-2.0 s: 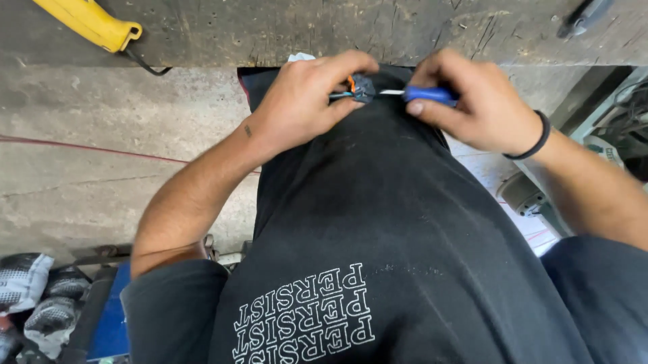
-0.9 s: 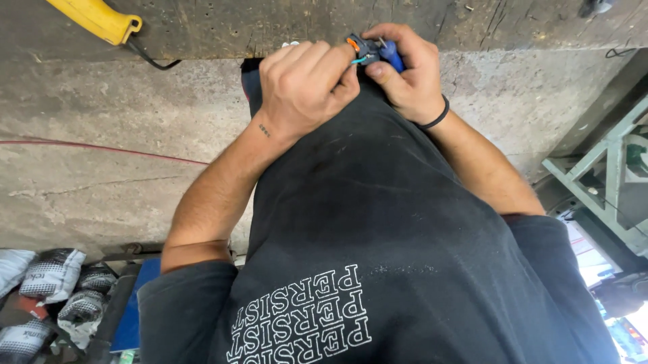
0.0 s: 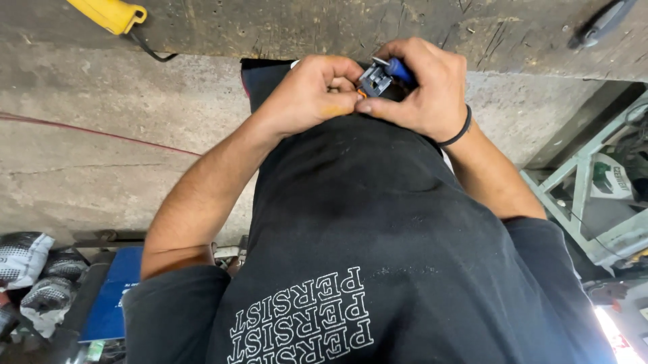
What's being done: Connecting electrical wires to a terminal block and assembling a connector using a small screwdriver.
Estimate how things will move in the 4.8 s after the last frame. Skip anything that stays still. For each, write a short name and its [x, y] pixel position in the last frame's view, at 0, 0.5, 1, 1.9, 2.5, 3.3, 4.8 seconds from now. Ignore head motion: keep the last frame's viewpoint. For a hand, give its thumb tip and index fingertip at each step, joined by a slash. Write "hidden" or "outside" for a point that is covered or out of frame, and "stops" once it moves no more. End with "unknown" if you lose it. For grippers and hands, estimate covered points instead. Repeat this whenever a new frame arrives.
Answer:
small blue-handled screwdriver: [398, 70] [400, 68] [404, 69] [400, 70] [402, 83] [389, 90] [394, 74]
gray and orange electrical plug with wires: [374, 81] [375, 74] [375, 69] [367, 68] [367, 80] [355, 88] [359, 73]
left hand: [364, 103]/[366, 94] [365, 92]/[361, 89] [357, 83]/[356, 82] [352, 78]/[344, 88] [351, 90]/[340, 97] [341, 99]/[339, 96] [343, 73]/[341, 72]
right hand: [359, 106]/[380, 56] [367, 96]/[384, 56] [382, 91]/[388, 52] [373, 92]/[383, 52] [364, 103]/[384, 65] [352, 107]/[371, 78] [358, 96]/[371, 59]

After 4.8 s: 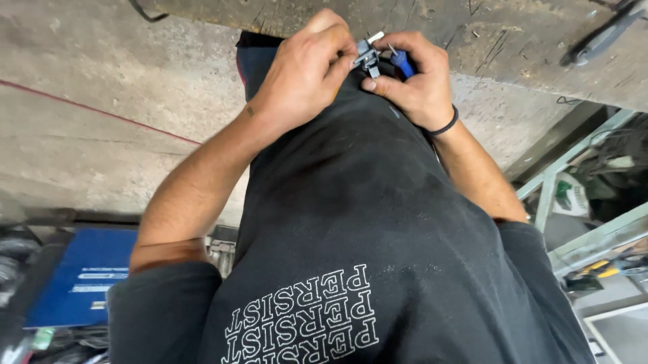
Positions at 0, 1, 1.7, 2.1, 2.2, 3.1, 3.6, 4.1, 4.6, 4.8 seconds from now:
small blue-handled screwdriver: [402, 64] [402, 20] [423, 13] [418, 22] [398, 30] [391, 31] [400, 37] [436, 32] [416, 39] [416, 39]
gray and orange electrical plug with wires: [368, 58] [377, 17] [370, 27] [370, 36] [371, 33] [367, 39] [374, 49] [377, 46] [384, 44] [382, 43]
left hand: [351, 56]/[349, 54] [358, 25]/outside [352, 25]/[366, 11] [355, 39]/[365, 16] [359, 39]/[366, 12] [346, 32]/[343, 36] [363, 50]/[357, 45] [361, 54]/[356, 48] [367, 54]/[358, 50] [369, 51]/[361, 48]
right hand: [363, 83]/[380, 45] [372, 41]/[385, 9] [400, 30]/outside [396, 36]/[399, 13] [377, 43]/[380, 14] [367, 39]/[365, 23] [383, 51]/[372, 32] [430, 44]/[424, 10] [429, 47]/[416, 40] [428, 46]/[416, 38]

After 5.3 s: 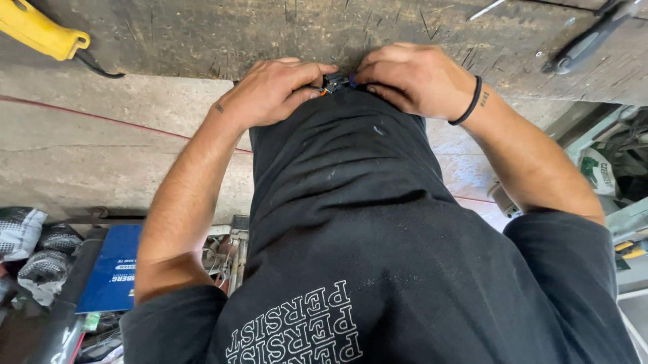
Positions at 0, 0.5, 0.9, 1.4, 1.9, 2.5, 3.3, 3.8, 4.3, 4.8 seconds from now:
small blue-handled screwdriver: [355, 80] [357, 83] [376, 70] [360, 70] [359, 67] [373, 64] [370, 67] [368, 59] [368, 60] [375, 63]
right hand: [367, 86]/[357, 78] [355, 96]/[364, 69] [379, 76]/[379, 59] [378, 68]/[368, 64] [376, 65]/[365, 67] [360, 76]/[383, 53] [356, 80]/[383, 52] [363, 70]/[378, 42] [370, 69]/[367, 51] [368, 65]/[389, 57]

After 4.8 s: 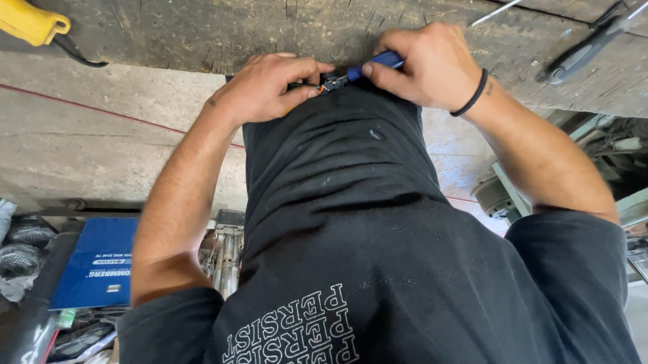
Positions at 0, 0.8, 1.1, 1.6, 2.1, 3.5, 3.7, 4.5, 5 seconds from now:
small blue-handled screwdriver: [374, 66] [371, 67] [371, 66] [360, 78] [376, 71] [371, 71] [370, 75] [382, 51] [375, 64]
gray and orange electrical plug with wires: [330, 83] [334, 82] [332, 82] [330, 82] [333, 81] [335, 81] [333, 81] [303, 48] [323, 58]
left hand: [315, 92]/[307, 87] [317, 91]/[310, 86] [316, 91]/[311, 87] [317, 91]/[312, 88] [316, 90]/[312, 87] [318, 92]/[324, 82] [317, 91]/[313, 87] [319, 84]/[299, 63] [325, 64]/[320, 44]
right hand: [367, 68]/[388, 61] [380, 77]/[377, 48] [381, 76]/[377, 47] [350, 88]/[389, 72] [377, 76]/[373, 62] [370, 78]/[373, 60] [378, 86]/[374, 52] [377, 68]/[390, 43] [377, 74]/[377, 58]

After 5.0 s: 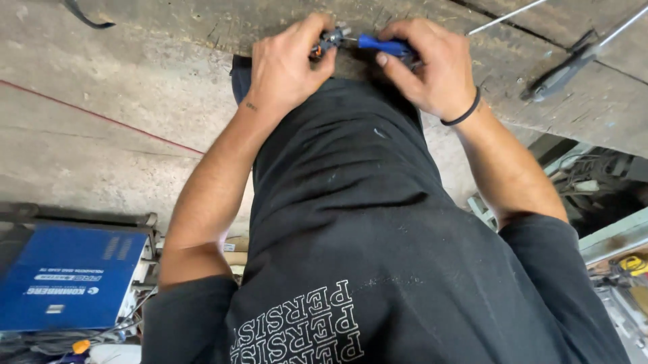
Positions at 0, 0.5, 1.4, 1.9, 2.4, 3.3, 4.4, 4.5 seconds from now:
small blue-handled screwdriver: [381, 45] [359, 56] [334, 53] [331, 52] [336, 48] [333, 50] hidden hidden
gray and orange electrical plug with wires: [327, 41] [329, 47] [331, 49] [333, 50] [339, 51] stops
left hand: [328, 49]/[326, 26] [334, 55]/[336, 23] [334, 58]/[339, 27] [334, 57]/[340, 29] [334, 58]/[343, 32] [334, 59]/[342, 34] [332, 57]/[349, 30] [334, 55]/[347, 30]
right hand: [382, 55]/[383, 40] [365, 65]/[358, 50] [341, 64]/[342, 53] [339, 65]/[339, 55] [345, 52]/[354, 46] [354, 49]/[343, 38] [344, 52]/[345, 38] [339, 51]/[358, 43]

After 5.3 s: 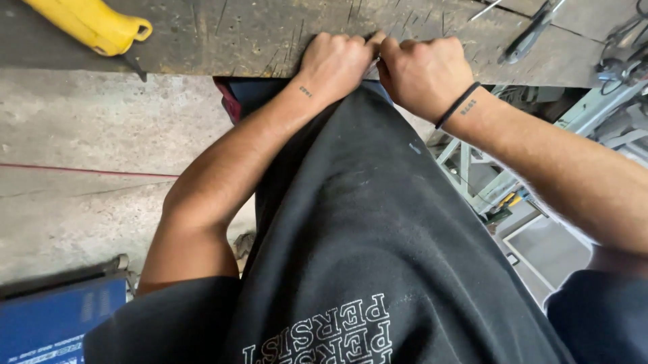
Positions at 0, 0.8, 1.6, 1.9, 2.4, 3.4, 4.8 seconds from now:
small blue-handled screwdriver: hidden hidden hidden [484, 58] [438, 47] [435, 36] [487, 115]
gray and orange electrical plug with wires: [375, 55] [380, 49] [419, 46] [458, 63] [433, 53] [430, 30] [446, 91]
left hand: [368, 52]/[381, 35] [364, 50]/[382, 32] [405, 66]/[433, 25] [458, 95]/[455, 51] [438, 83]/[446, 38] [435, 41]/[436, 32] [449, 97]/[458, 93]
right hand: [379, 57]/[393, 54] [387, 50]/[395, 57] [478, 32]/[485, 45] [479, 75]/[463, 42] [434, 48]/[421, 57] [423, 48]/[425, 31] [487, 116]/[483, 108]

